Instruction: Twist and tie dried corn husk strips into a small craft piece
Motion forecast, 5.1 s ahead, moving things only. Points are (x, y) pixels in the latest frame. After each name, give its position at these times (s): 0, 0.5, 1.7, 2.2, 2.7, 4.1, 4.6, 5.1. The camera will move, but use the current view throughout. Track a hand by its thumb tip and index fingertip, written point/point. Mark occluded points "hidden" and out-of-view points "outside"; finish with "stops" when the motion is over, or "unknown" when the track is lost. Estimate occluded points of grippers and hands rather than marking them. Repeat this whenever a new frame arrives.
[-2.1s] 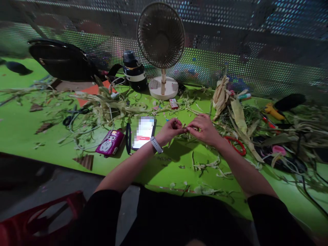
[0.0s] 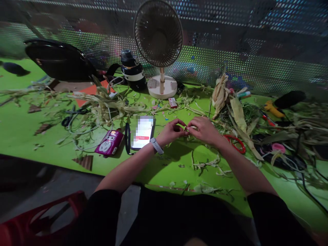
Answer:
knotted corn husk strips: (186, 130) (185, 129) (185, 130) (188, 132) (189, 135) (196, 142) (190, 138) (183, 125)
left hand: (191, 134)/(185, 127) (189, 132)/(182, 123) (188, 135)/(186, 122) (189, 138)/(188, 125) (191, 140)/(189, 136) (199, 147)/(199, 150) (193, 130)/(193, 139) (181, 117)/(180, 129)
right hand: (187, 128)/(188, 129) (185, 128)/(188, 129) (184, 131)/(186, 125) (188, 130)/(187, 130) (187, 127)/(187, 127) (183, 124)/(183, 127) (182, 122)/(180, 122) (189, 117)/(184, 118)

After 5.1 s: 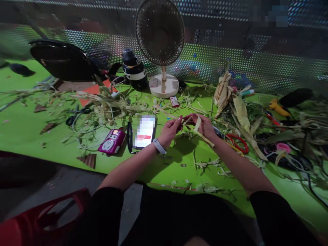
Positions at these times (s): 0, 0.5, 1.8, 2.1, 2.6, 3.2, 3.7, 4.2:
knotted corn husk strips: (184, 124) (188, 125) (180, 120) (178, 116) (182, 118) (182, 119) (189, 133) (192, 139)
left hand: (183, 116)/(182, 128) (188, 122)/(190, 126) (183, 117)/(185, 115) (181, 116)/(182, 114) (185, 119)/(184, 118) (183, 117)/(183, 120) (195, 136)/(191, 143) (199, 141)/(193, 152)
right hand: (191, 116)/(186, 117) (192, 115)/(188, 118) (179, 134)/(183, 139) (185, 127)/(187, 134) (194, 110)/(190, 123) (209, 105)/(203, 113) (188, 126)/(184, 127) (185, 124)/(182, 127)

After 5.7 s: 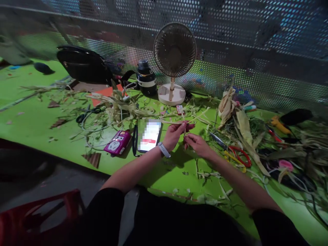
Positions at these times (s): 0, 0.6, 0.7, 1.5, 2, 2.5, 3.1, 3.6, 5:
knotted corn husk strips: (186, 124) (189, 127) (188, 126) (188, 129) (195, 137) (191, 132) (194, 133) (184, 126) (185, 127)
left hand: (188, 123)/(189, 123) (192, 127)/(192, 126) (192, 128)/(191, 126) (190, 127)/(188, 129) (198, 138)/(197, 143) (192, 129)/(194, 132) (196, 133)/(195, 137) (186, 122)/(187, 122) (188, 126)/(189, 124)
right hand: (183, 138)/(184, 144) (201, 121)/(200, 133) (201, 120)/(197, 135) (197, 138)/(198, 134) (194, 126)/(190, 130) (194, 131)/(192, 129) (198, 125)/(196, 127) (187, 133)/(187, 138) (183, 138)/(186, 144)

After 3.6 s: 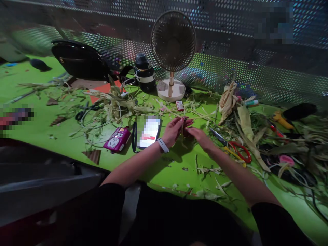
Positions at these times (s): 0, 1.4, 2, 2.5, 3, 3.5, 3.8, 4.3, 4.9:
knotted corn husk strips: (183, 122) (185, 123) (189, 123) (191, 125) (189, 123) (191, 126) (192, 128) stops
left hand: (185, 118)/(187, 118) (187, 122)/(188, 120) (190, 123)/(191, 123) (195, 126)/(191, 135) (188, 121)/(192, 125) (194, 128)/(195, 130) (196, 130)/(195, 134) (193, 128)/(194, 130) (197, 130)/(196, 134)
right hand: (186, 129)/(187, 134) (183, 134)/(186, 140) (199, 117)/(199, 128) (201, 119)/(201, 129) (199, 127)/(197, 122) (198, 121)/(193, 124) (200, 120)/(198, 125) (199, 120)/(196, 122) (201, 120)/(201, 130)

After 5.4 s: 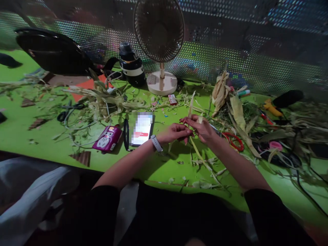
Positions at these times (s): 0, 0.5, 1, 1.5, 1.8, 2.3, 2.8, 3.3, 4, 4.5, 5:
knotted corn husk strips: (189, 128) (186, 125) (177, 112) (176, 115) (178, 116) (179, 116) (177, 116) (176, 115) (185, 120) (180, 118) (177, 118)
left hand: (194, 132)/(192, 138) (188, 122)/(188, 127) (176, 110)/(180, 111) (178, 113)/(178, 113) (180, 114)/(179, 113) (177, 113)/(179, 113) (177, 112)/(175, 113) (180, 114)/(179, 116) (186, 123)/(186, 126) (180, 115)/(180, 115) (181, 117)/(179, 118)
right hand: (184, 119)/(183, 122) (192, 110)/(191, 119) (200, 107)/(198, 112) (176, 125)/(179, 131) (178, 125)/(179, 128) (183, 124)/(183, 124) (184, 123)/(184, 127) (189, 118)/(191, 123) (191, 112)/(189, 117) (188, 114)/(188, 116) (178, 131)/(174, 127)

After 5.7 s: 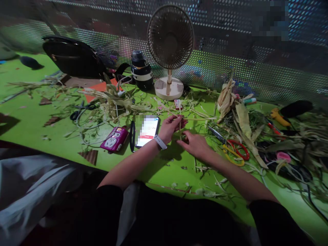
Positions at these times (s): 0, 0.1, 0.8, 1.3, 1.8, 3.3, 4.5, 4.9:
knotted corn husk strips: (180, 121) (181, 121) (190, 126) (191, 122) (191, 123) (188, 124) stops
left hand: (183, 117)/(181, 118) (184, 118)/(181, 118) (190, 128)/(190, 126) (190, 125)/(192, 121) (192, 127)/(192, 122) (189, 125)/(190, 117) (187, 124)/(189, 118) (187, 122)/(189, 117)
right hand: (179, 140)/(182, 137) (181, 139)/(181, 137) (195, 123)/(194, 125) (196, 122)/(196, 122) (198, 121)/(197, 120) (193, 127)/(189, 126) stops

